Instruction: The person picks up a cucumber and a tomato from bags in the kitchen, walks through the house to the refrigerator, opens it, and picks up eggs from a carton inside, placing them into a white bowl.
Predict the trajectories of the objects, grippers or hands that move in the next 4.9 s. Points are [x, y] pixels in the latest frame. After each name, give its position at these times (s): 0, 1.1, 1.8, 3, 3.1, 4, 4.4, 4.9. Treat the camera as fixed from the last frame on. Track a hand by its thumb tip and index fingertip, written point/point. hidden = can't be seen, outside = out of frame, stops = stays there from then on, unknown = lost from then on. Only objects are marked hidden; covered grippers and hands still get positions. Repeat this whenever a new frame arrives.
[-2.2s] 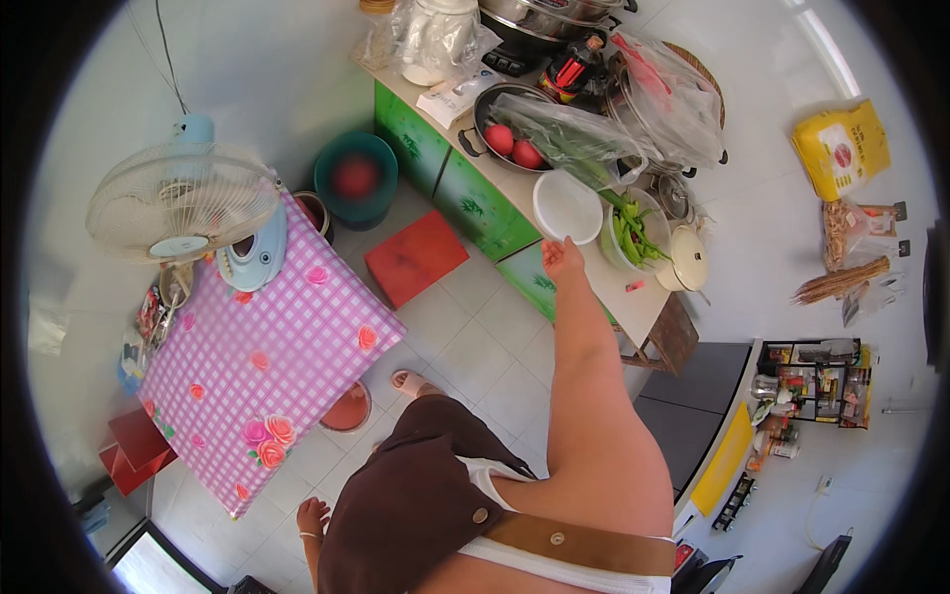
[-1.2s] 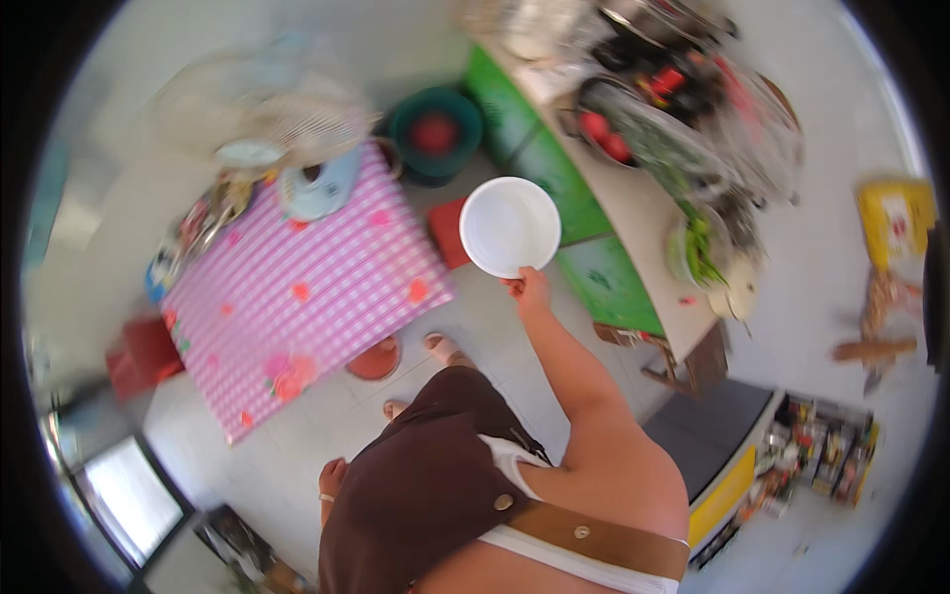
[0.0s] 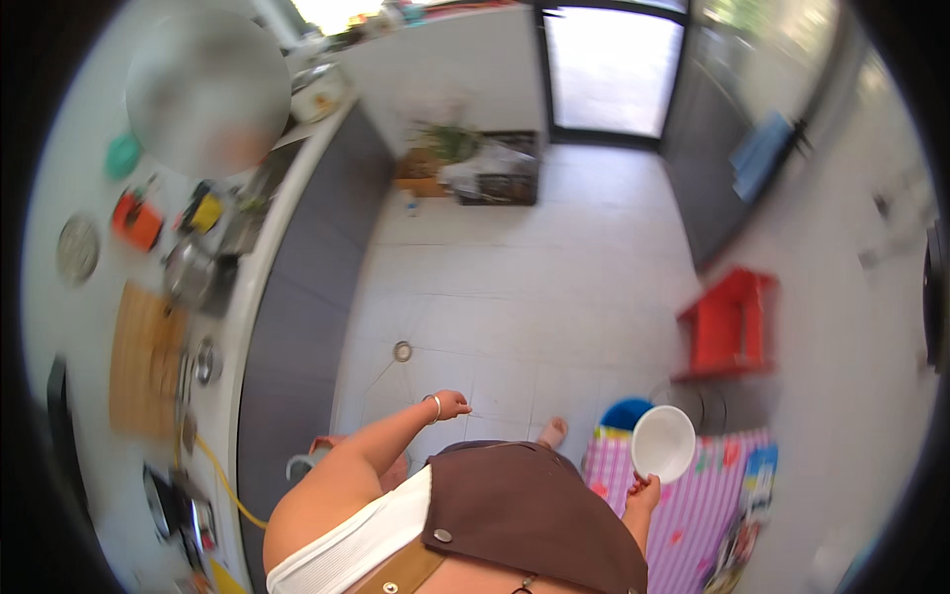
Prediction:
white bowl: [663, 444] [619, 143] [560, 102] [565, 28] [564, 30] [570, 23] [521, 35] [556, 1]
black-framed glass door: [613, 33] [613, 33] [613, 33] outside outside [684, 15] [689, 23] outside
left hand: [469, 410]/[463, 408] [601, 149]/[600, 158] [552, 109]/[555, 113] [562, 32]/[565, 34] [561, 34]/[564, 37] [563, 25]/[564, 27] [520, 34]/[521, 37] [549, 1]/[550, 3]
right hand: [650, 474]/[645, 474] [646, 163]/[645, 166] [576, 31]/[577, 32] [570, 6]/[572, 7] [576, 3]/[580, 4] [652, 11]/[655, 11] [656, 11]/[660, 9] [619, 17]/[620, 20]

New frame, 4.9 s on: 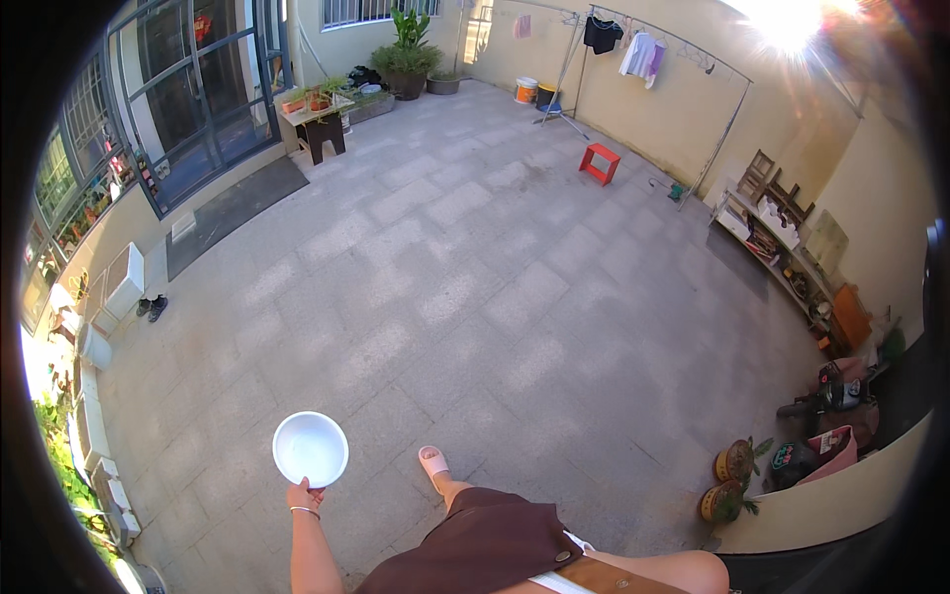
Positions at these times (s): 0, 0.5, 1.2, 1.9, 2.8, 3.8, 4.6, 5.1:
white bowl: [310, 450] [254, 438] [203, 289] [191, 335] [165, 236] [144, 212] [137, 208] [148, 175]
black-framed glass door: [809, 573] [114, 130] [114, 130] [114, 130] [114, 130] [114, 130] hidden hidden
blue-gray framed glass door: [163, 89] [163, 89] [163, 89] [163, 89] [163, 89] [163, 89] [153, 117] [168, 107]
left hand: [301, 478]/[307, 477] [247, 435]/[251, 434] [193, 304]/[195, 309] [185, 340]/[190, 345] [161, 239]/[163, 242] [143, 213]/[144, 215] [132, 212]/[134, 214] [142, 180]/[142, 184]
right hand: [689, 550]/[690, 551] [449, 333]/[451, 337] [380, 288]/[380, 294] [249, 190]/[250, 195] [238, 154]/[239, 158] [146, 150]/[146, 148] [144, 141]/[141, 142] [155, 132]/[153, 132]

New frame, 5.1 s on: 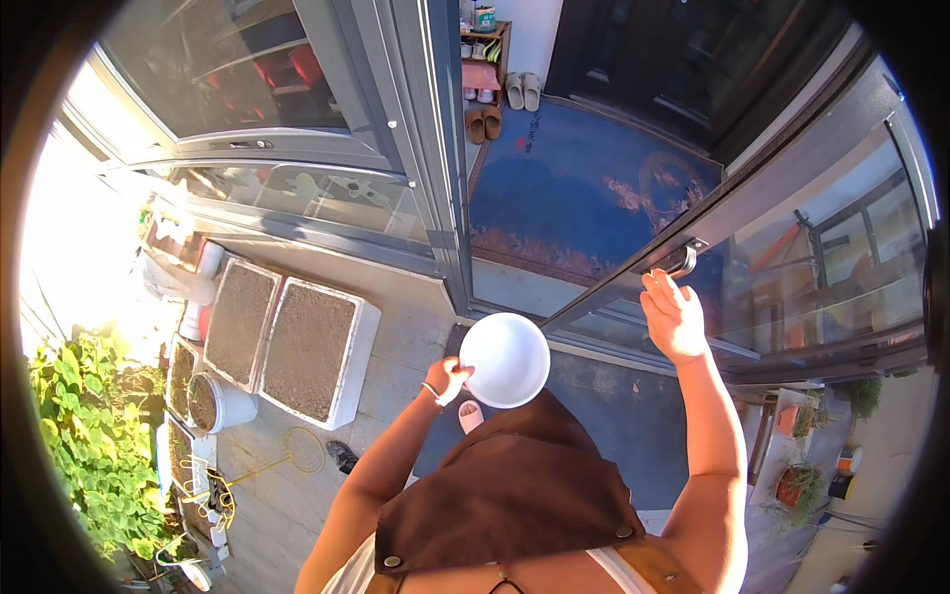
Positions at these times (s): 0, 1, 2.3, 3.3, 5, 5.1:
white bowl: [503, 359] [513, 194] [605, 133] [654, 80] [661, 37] [659, 36]
blue-gray framed glass door: [779, 267] [794, 390] [808, 331] hidden hidden hidden
dark door with glass panel and red ornament: [712, 52] [712, 52] [712, 52] [712, 52] outside outside
left hand: [472, 371]/[466, 375] [497, 207]/[498, 215] [588, 125]/[585, 132] [643, 78]/[642, 83] [659, 38]/[661, 43] [656, 37]/[658, 42]
right hand: [656, 308]/[651, 298] [713, 352]/[714, 342] [712, 292]/[712, 295] [717, 30]/[716, 27] outside outside

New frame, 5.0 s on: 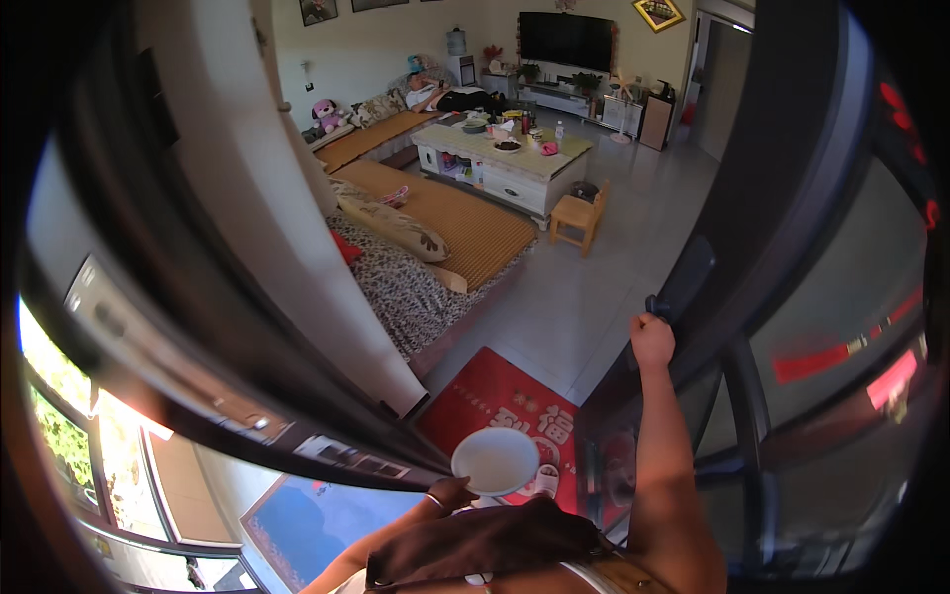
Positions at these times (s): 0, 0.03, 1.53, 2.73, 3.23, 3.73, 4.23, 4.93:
white bowl: [494, 462] [494, 457] [620, 234] [656, 163] [601, 176] [620, 154] [652, 129] [652, 132]
left hand: [466, 476]/[472, 483] [465, 471]/[472, 476] [604, 237]/[604, 243] [645, 162]/[645, 167] [600, 178]/[597, 180] [621, 156]/[617, 158] [646, 126]/[646, 128] [651, 131]/[650, 133]
right hand: [637, 320]/[640, 324] [642, 318]/[646, 322] [718, 377]/[723, 387] [700, 245]/[700, 247] [721, 209]/[719, 212] [704, 191]/[705, 193] [713, 183]/[712, 184] [713, 151]/[712, 154]

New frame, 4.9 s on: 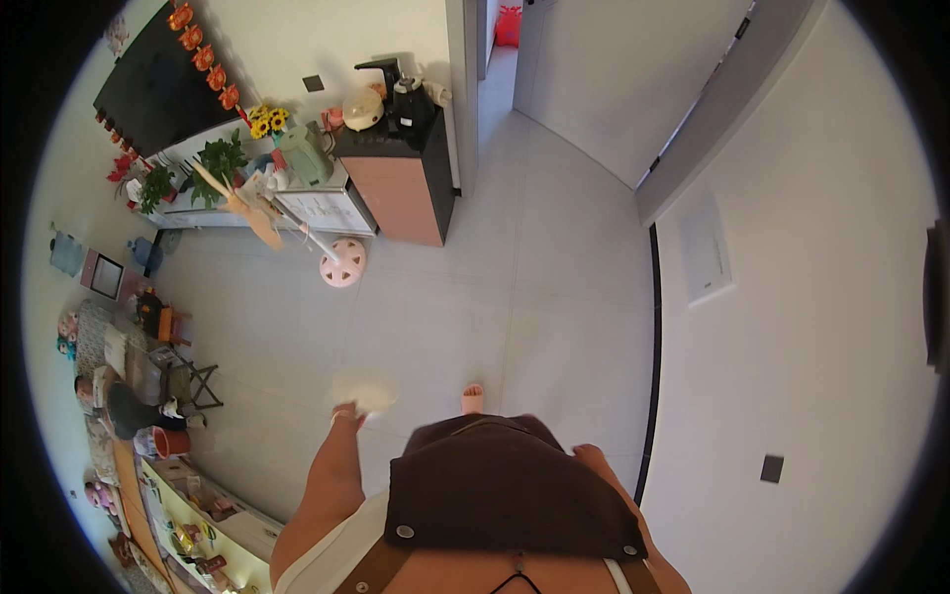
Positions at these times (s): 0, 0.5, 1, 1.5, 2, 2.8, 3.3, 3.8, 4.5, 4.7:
white bowl: [364, 392] [497, 207] [500, 137] [529, 63] [499, 48] [479, 44] [453, 61] [510, 34] [558, 33] [562, 35]
white door with black lever handle: [623, 71] [623, 71] [623, 71] [623, 71] outside outside [571, 10] [570, 20] [558, 41] [558, 45]
left hand: [359, 404]/[359, 410] [471, 215]/[473, 223] [482, 148]/[482, 151] [511, 70]/[511, 73] [495, 55]/[493, 56] [470, 48]/[470, 50] [447, 63]/[447, 66] [499, 33]/[499, 34] [550, 29]/[549, 30] [558, 30]/[555, 32]
right hand: [572, 445]/[571, 447] [616, 352]/[613, 356] [571, 149]/[568, 154] [596, 86]/[593, 87] outside [545, 16]/[549, 16] [544, 36]/[550, 37] [552, 33]/[554, 33] [572, 52]/[572, 56] [567, 53]/[565, 57]

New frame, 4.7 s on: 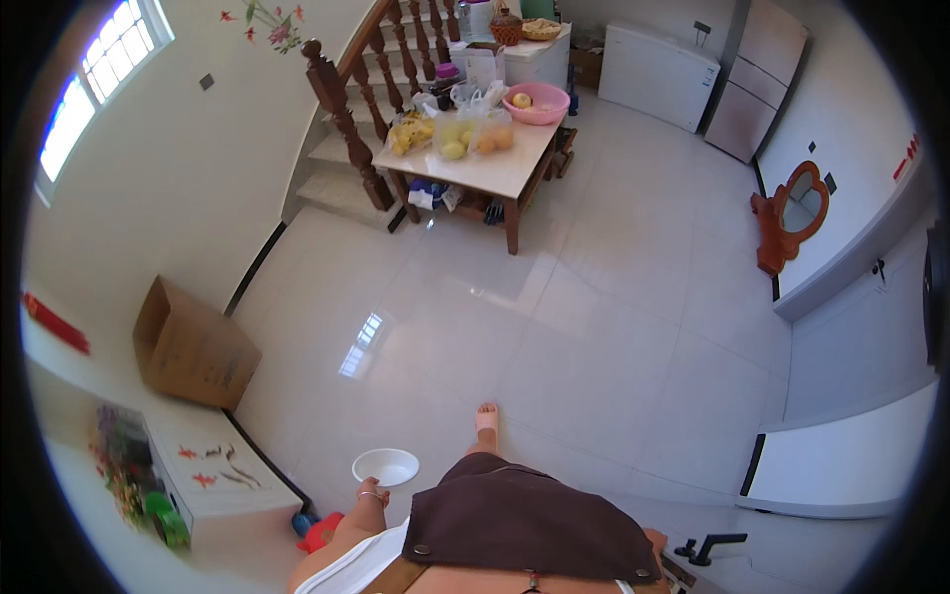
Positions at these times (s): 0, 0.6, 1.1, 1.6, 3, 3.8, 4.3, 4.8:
white bowl: [386, 468] [506, 250] [518, 222] [570, 170] [644, 92] [681, 89] [694, 84] [711, 76]
left hand: [373, 477]/[374, 481] [487, 265]/[489, 272] [503, 231]/[502, 238] [558, 173]/[557, 180] [636, 92]/[636, 97] [673, 85]/[672, 88] [687, 82]/[687, 85] [707, 77]/[708, 80]
right hand: [635, 537]/[637, 538] [646, 431]/[643, 435] [681, 302]/[677, 307] [705, 257]/[703, 267] [737, 192]/[738, 198] [729, 122]/[729, 125] [740, 80]/[741, 80] [739, 41]/[736, 39]

